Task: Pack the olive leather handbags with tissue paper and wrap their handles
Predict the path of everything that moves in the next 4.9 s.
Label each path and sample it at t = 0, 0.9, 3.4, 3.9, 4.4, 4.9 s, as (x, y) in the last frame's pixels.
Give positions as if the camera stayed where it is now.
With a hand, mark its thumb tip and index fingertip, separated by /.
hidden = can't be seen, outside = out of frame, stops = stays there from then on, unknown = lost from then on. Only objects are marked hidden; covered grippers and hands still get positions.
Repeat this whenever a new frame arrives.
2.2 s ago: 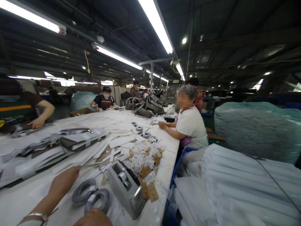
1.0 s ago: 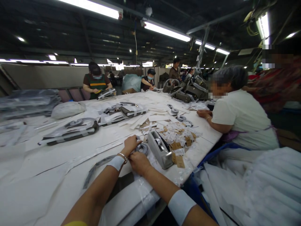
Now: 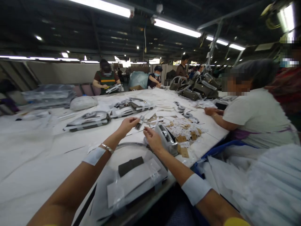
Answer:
olive handbag wrapped in tissue paper: (133, 179) (127, 183) (131, 170) (129, 195) outside (116, 216)
coiled strap in plastic wrap: (140, 122) (157, 165) hidden (141, 169) (124, 151) (113, 145)
left hand: (141, 119)/(141, 121) (107, 152)/(104, 160) (116, 116)/(111, 120) (119, 132)/(116, 140) (117, 136)/(117, 144) (114, 140)/(114, 132)
right hand: (144, 131)/(142, 128) (155, 175)/(156, 168) unknown

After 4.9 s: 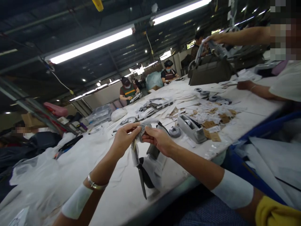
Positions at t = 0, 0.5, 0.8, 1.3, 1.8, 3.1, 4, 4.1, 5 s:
olive handbag wrapped in tissue paper: (151, 163) (154, 161) (156, 157) (159, 156) (157, 158) (150, 166) (151, 166) (151, 166) (158, 158)
coiled strap in plastic wrap: (142, 131) (146, 127) (148, 134) (150, 133) (150, 132) (155, 132) (158, 132) stops
piece of clear tape: hidden hidden hidden (184, 140) (193, 148) (153, 138) (156, 143) (156, 141) hidden
left hand: (142, 128)/(141, 124) (143, 129)/(145, 130) (141, 128)/(143, 131) (145, 132)/(146, 134) (146, 132)/(147, 134) (152, 137)/(149, 128) (154, 140)/(154, 134) (154, 140)/(154, 133) (152, 143)/(152, 133)
right hand: (144, 126)/(142, 132) (142, 128)/(142, 131) (166, 134)/(165, 136) (195, 146)/(192, 146) (203, 155)/(202, 155) (153, 137)/(156, 142) (157, 143)/(155, 142) (157, 141)/(154, 140) (155, 140)/(159, 144)

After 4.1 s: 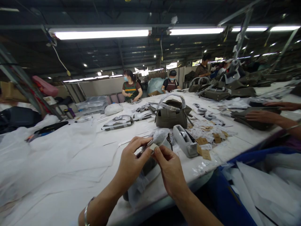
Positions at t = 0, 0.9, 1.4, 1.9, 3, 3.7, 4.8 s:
olive handbag wrapped in tissue paper: (143, 176) (151, 168) (154, 165) (148, 166) (148, 166) (146, 170) (150, 167)
coiled strap in plastic wrap: (158, 139) (157, 140) (161, 140) (150, 138) (151, 135) (148, 136) (150, 141)
piece of clear tape: hidden hidden hidden hidden (197, 154) (150, 143) (154, 148)
left hand: (152, 147)/(153, 139) (149, 149)/(151, 139) (152, 154)/(153, 141) (148, 144)/(145, 140) (147, 141)/(144, 137) (149, 145)/(147, 140) (151, 151)/(150, 147)
right hand: (155, 148)/(152, 146) (152, 147)/(155, 152) (155, 147)/(154, 150) (181, 139)/(178, 138) (196, 151)/(199, 156) (153, 144)/(156, 151) (158, 150)/(156, 140)

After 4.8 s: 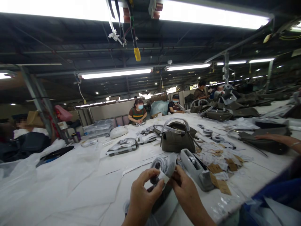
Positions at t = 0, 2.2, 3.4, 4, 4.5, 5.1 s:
olive handbag wrapped in tissue paper: (160, 202) (155, 207) stops
brown hang tag with string: hidden hidden (183, 200) (188, 201) (185, 188) (186, 206)
left hand: (161, 180)/(159, 175) (149, 176)/(147, 168) (183, 162)/(184, 165) (188, 166)/(191, 163) (186, 166)/(188, 163) (194, 169)/(194, 165)
right hand: (168, 179)/(165, 167) (220, 156)/(219, 159) (189, 193)/(188, 183) (200, 191)/(199, 194) (206, 192)/(198, 185) (211, 210)/(201, 186)

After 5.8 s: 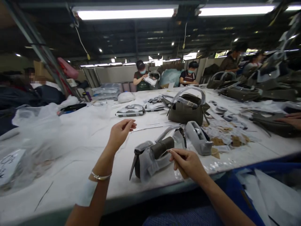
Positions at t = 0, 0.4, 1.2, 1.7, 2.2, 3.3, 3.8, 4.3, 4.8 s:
olive handbag wrapped in tissue paper: (158, 157) (154, 156) (160, 153) (167, 151) (167, 151) (182, 147) (193, 150) (164, 154) (148, 132)
brown hang tag with string: (183, 172) (168, 166) (156, 168) (154, 152) (140, 144) hidden hidden hidden hidden
left hand: (137, 124)/(138, 124) (144, 143)/(144, 152) (141, 147)/(144, 146) (125, 146)/(126, 150) (136, 146)/(139, 139) unknown
right hand: (171, 151)/(168, 155) (152, 147)/(156, 158) (146, 157)/(143, 155) (155, 155)/(155, 154) (141, 148)/(140, 129) (144, 152)/(141, 142) (152, 154)/(147, 146) (179, 156)/(175, 151) (180, 160)/(178, 152)

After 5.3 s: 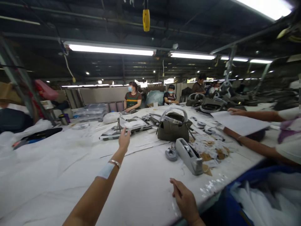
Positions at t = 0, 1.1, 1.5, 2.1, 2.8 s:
olive handbag wrapped in tissue paper: (129, 126) (157, 119) stops
olive handbag with wrapped handle: (173, 129) (174, 130) (161, 131) (150, 168) (143, 183)
left hand: (130, 129)/(126, 126) (169, 105)/(168, 106) (171, 89)/(166, 99) (149, 133)/(144, 142) (130, 175)/(122, 165)

